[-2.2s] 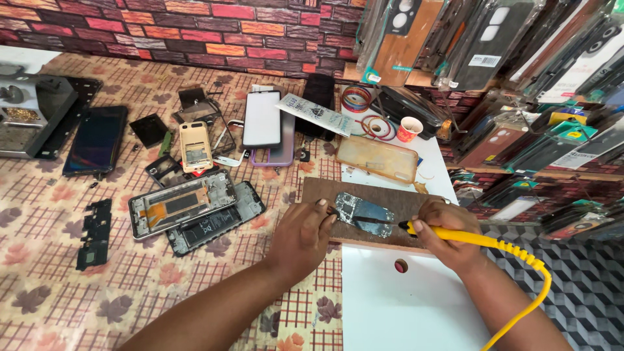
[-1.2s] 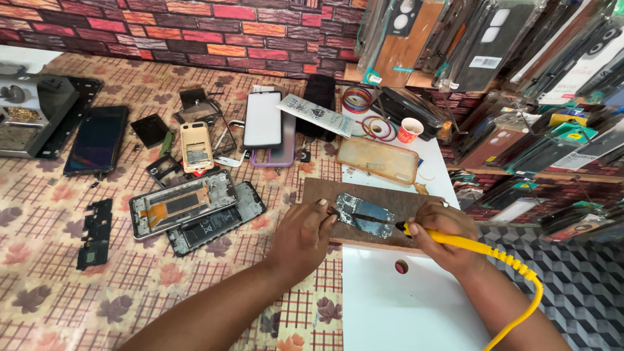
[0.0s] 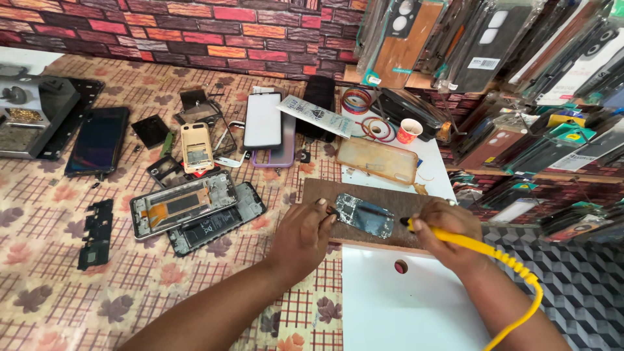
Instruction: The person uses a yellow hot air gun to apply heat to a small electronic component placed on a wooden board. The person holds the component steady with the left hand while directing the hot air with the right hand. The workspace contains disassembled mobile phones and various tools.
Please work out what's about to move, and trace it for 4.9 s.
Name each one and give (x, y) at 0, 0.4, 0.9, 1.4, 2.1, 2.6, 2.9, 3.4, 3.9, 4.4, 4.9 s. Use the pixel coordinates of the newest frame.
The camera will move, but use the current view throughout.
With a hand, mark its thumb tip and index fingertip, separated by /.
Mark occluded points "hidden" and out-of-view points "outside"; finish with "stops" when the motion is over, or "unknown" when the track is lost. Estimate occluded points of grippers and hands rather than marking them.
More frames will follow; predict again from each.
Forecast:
yellow soldering iron: (444, 235) (441, 232) (440, 233) (438, 235) (443, 225) (450, 217) (446, 220) (450, 216) (443, 223) stops
right hand: (416, 220)/(427, 226) (411, 215)/(420, 221) (408, 215)/(418, 220) (406, 219)/(415, 222) (412, 209)/(425, 220) (425, 204)/(431, 214) (420, 208)/(428, 216) (425, 202)/(431, 211) (416, 209)/(422, 216) (415, 209)/(424, 217) (416, 209)/(421, 211)

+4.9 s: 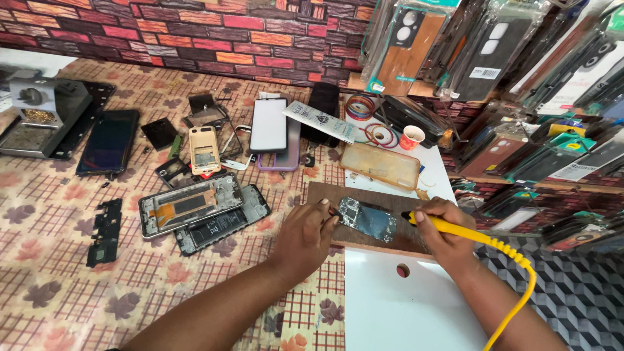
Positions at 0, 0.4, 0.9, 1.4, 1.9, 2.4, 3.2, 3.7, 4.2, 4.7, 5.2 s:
yellow soldering iron: (446, 226) (442, 230) (430, 248) (424, 259) (421, 264) (422, 267) (430, 252) (430, 244) (434, 233) stops
right hand: (419, 214)/(423, 216) (415, 219)/(422, 216) (402, 242)/(409, 232) (401, 251)/(408, 241) (398, 264)/(404, 246) (398, 260)/(404, 249) (402, 246)/(411, 236) (401, 239)/(410, 229) (408, 230)/(413, 223) stops

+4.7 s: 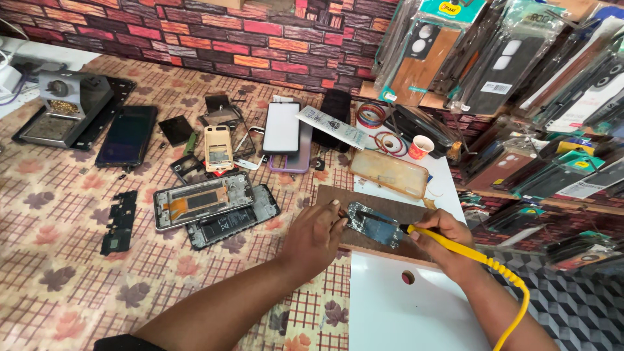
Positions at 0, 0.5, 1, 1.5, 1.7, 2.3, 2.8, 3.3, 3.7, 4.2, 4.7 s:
yellow soldering iron: (442, 241) (444, 241) (438, 245) (436, 246) (434, 246) (434, 247) stops
right hand: (417, 236)/(422, 231) (416, 236)/(421, 231) (410, 239)/(419, 232) (406, 239)/(415, 232) (404, 239)/(413, 233) stops

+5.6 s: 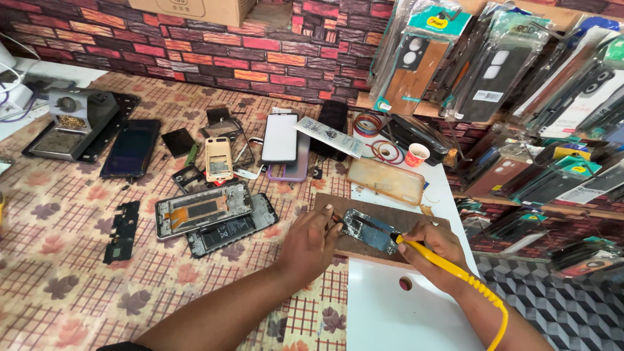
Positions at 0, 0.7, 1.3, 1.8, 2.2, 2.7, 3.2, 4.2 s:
yellow soldering iron: (430, 255) (432, 254) (434, 253) (439, 244) stops
right hand: (400, 247)/(410, 242) (403, 248)/(412, 242) (405, 247)/(415, 241) (412, 238)/(416, 234) (413, 238)/(417, 233) (413, 238)/(417, 234) (418, 237)/(422, 233) (416, 237)/(422, 236)

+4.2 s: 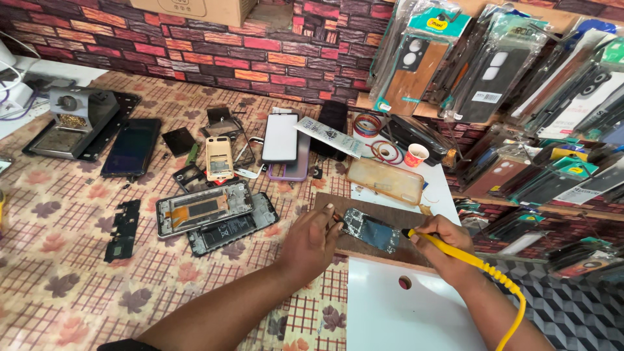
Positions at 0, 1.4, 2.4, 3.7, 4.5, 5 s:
right hand: (416, 237)/(422, 235) (409, 240)/(417, 236) (403, 241)/(411, 235) (408, 240)/(417, 235) (407, 244)/(418, 241) (407, 245)/(418, 242)

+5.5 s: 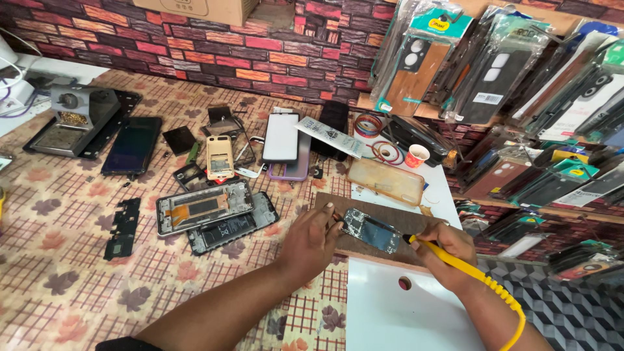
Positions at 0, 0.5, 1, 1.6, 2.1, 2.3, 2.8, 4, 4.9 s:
yellow soldering iron: (442, 254) (440, 255) (439, 256) (442, 255) (442, 255) (442, 255) (430, 276) (438, 265) (440, 260)
right hand: (416, 243)/(426, 242) (414, 244)/(423, 243) (412, 246)/(423, 244) (418, 245)/(428, 245) (417, 245)/(427, 245) (417, 245)/(428, 245) (405, 263)/(417, 258) (412, 250)/(424, 250) (416, 247)/(426, 244)

